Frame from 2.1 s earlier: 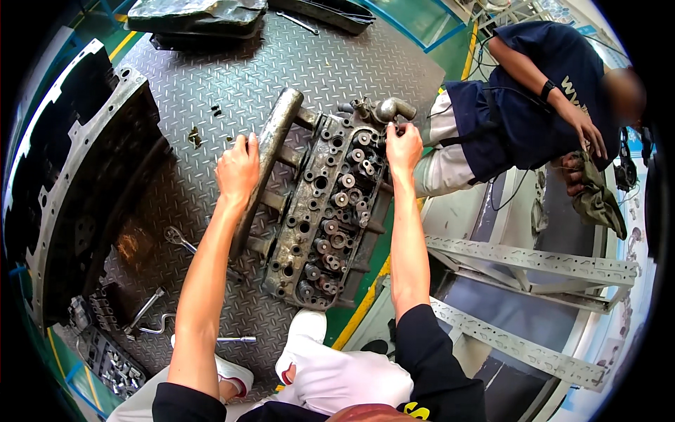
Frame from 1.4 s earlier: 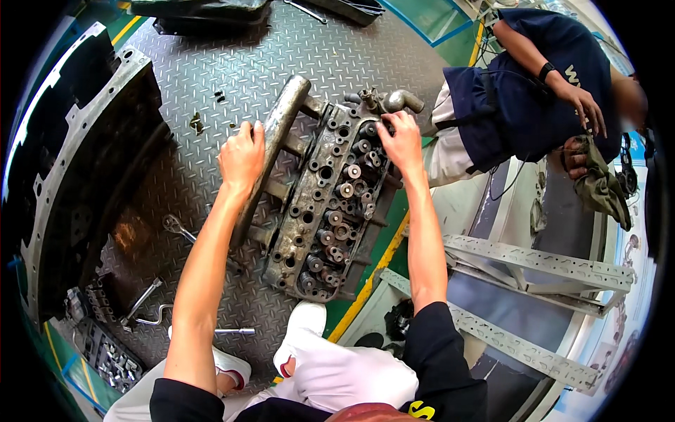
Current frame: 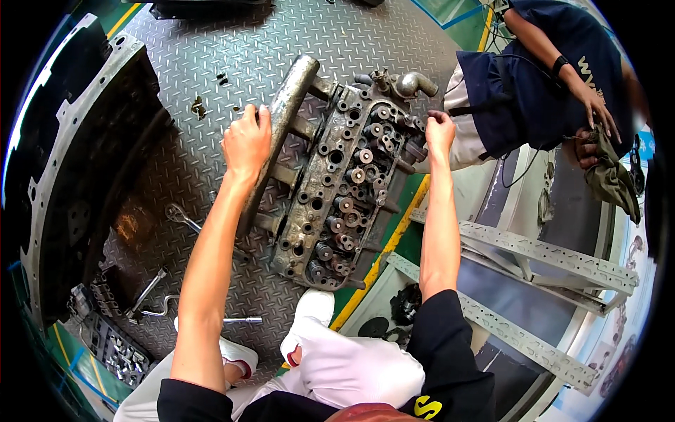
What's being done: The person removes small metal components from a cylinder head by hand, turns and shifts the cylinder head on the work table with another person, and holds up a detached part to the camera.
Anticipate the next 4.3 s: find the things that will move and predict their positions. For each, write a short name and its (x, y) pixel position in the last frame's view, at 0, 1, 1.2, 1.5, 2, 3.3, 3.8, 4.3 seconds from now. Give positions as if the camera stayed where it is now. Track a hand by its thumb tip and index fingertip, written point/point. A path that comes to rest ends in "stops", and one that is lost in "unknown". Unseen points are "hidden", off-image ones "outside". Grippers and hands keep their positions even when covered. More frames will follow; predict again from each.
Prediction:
left hand: (266, 108)/(256, 120) (263, 109)/(254, 119) (265, 108)/(255, 119) (262, 108)/(253, 119) (263, 108)/(254, 119) (254, 95)/(252, 102) (273, 89)/(261, 108) (297, 92)/(270, 107)
right hand: (434, 118)/(432, 113) (426, 151)/(435, 143) (425, 147)/(434, 143) (428, 124)/(424, 132) (424, 121)/(427, 131) (424, 119)/(431, 129) (425, 118)/(432, 129) (427, 117)/(437, 129)

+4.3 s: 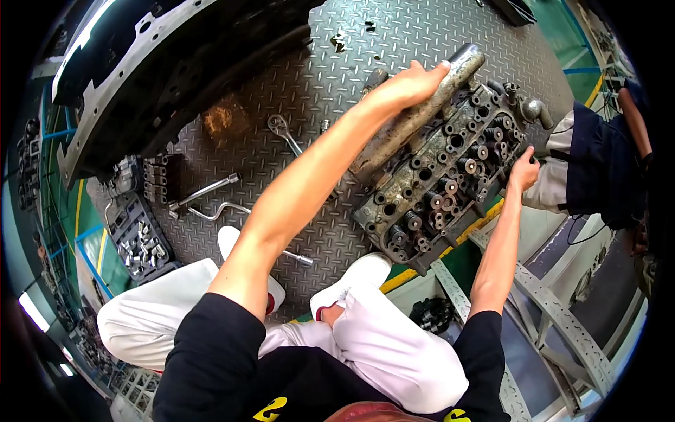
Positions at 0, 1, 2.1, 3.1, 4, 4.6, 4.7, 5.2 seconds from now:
left hand: (450, 67)/(412, 70) (395, 69)/(400, 81) (411, 76)/(405, 91) (402, 72)/(406, 89) (406, 73)/(402, 91) (408, 74)/(403, 93) (407, 72)/(403, 91) (393, 69)/(389, 84)

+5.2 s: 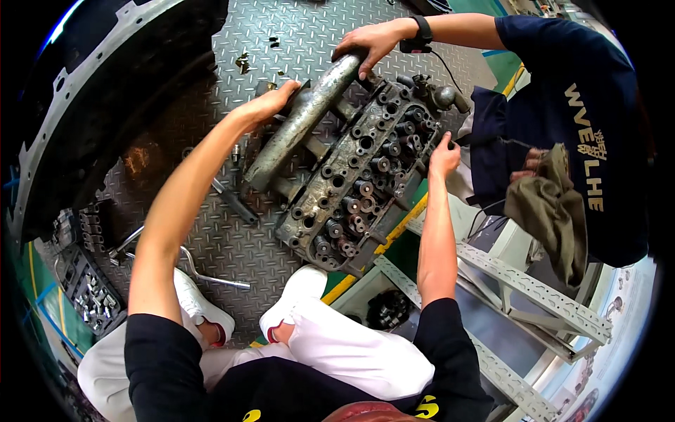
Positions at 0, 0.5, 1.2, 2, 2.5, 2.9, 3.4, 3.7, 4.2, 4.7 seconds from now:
left hand: (300, 83)/(299, 97) (219, 167)/(213, 153) (198, 212)/(198, 199) (167, 211)/(166, 199) stops
right hand: (450, 132)/(451, 143) (455, 136)/(466, 149) (365, 162)/(382, 151) (339, 180)/(355, 176) (369, 182)/(382, 172) (370, 187)/(385, 174) (370, 186)/(389, 177) (369, 185)/(389, 178) (326, 166)/(325, 137) (297, 169)/(270, 141)

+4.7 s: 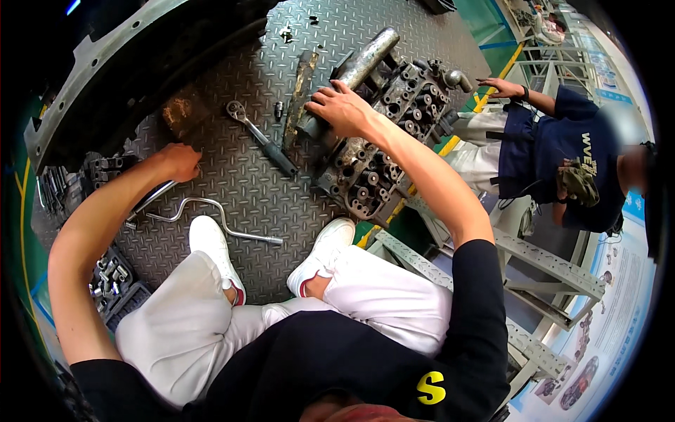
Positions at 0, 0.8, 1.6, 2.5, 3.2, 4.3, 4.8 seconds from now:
left hand: (195, 173)/(193, 163) (186, 175)/(183, 164) (208, 146)/(212, 138) (203, 155)/(210, 145) (191, 161)/(196, 153) (332, 113)/(326, 77) (328, 113)/(313, 84)
right hand: (332, 128)/(309, 103) (339, 126)/(322, 114) (417, 127)/(425, 114) (395, 167)/(410, 176) (399, 186)/(391, 187) (398, 194)/(386, 193) (400, 195)/(386, 195)

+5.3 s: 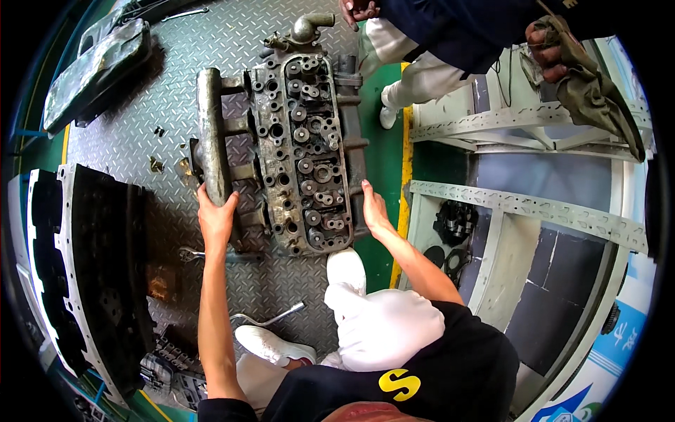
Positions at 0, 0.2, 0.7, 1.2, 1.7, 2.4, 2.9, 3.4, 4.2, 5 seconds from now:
left hand: (233, 193)/(206, 184) (231, 193)/(205, 184) (233, 193)/(205, 185) (236, 191)/(209, 181) (233, 188)/(232, 194) (241, 187)/(233, 194) (242, 186)/(232, 192) (241, 186)/(233, 190) stops

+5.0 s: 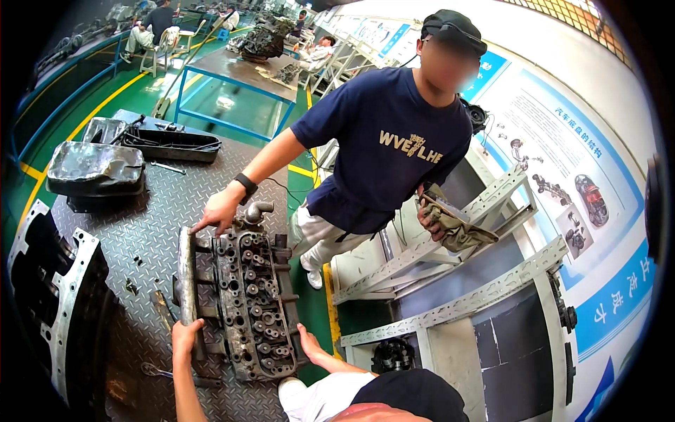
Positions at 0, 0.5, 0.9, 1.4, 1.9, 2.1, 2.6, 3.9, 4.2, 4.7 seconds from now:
cylinder head with manifolds: (243, 301) (243, 300) (240, 305) (241, 304) (239, 306) (241, 305) (242, 305) (246, 306) (247, 309) (247, 316)
left hand: (199, 321)/(194, 325) (200, 322)/(195, 325) (204, 322)/(189, 324) (206, 323)/(189, 327) (205, 325)/(192, 322) (206, 326)/(194, 322) (205, 324)/(191, 323) (206, 322)/(181, 320) (208, 322)/(186, 323) (202, 319)/(183, 317)
right hand: (300, 324)/(300, 334) (300, 324)/(300, 333) (298, 326)/(298, 336) (300, 326)/(300, 335) (295, 325)/(290, 328) (301, 327)/(299, 334) (301, 327)/(300, 334) (309, 325)/(298, 329) (309, 325)/(300, 330) (304, 316)/(291, 320)

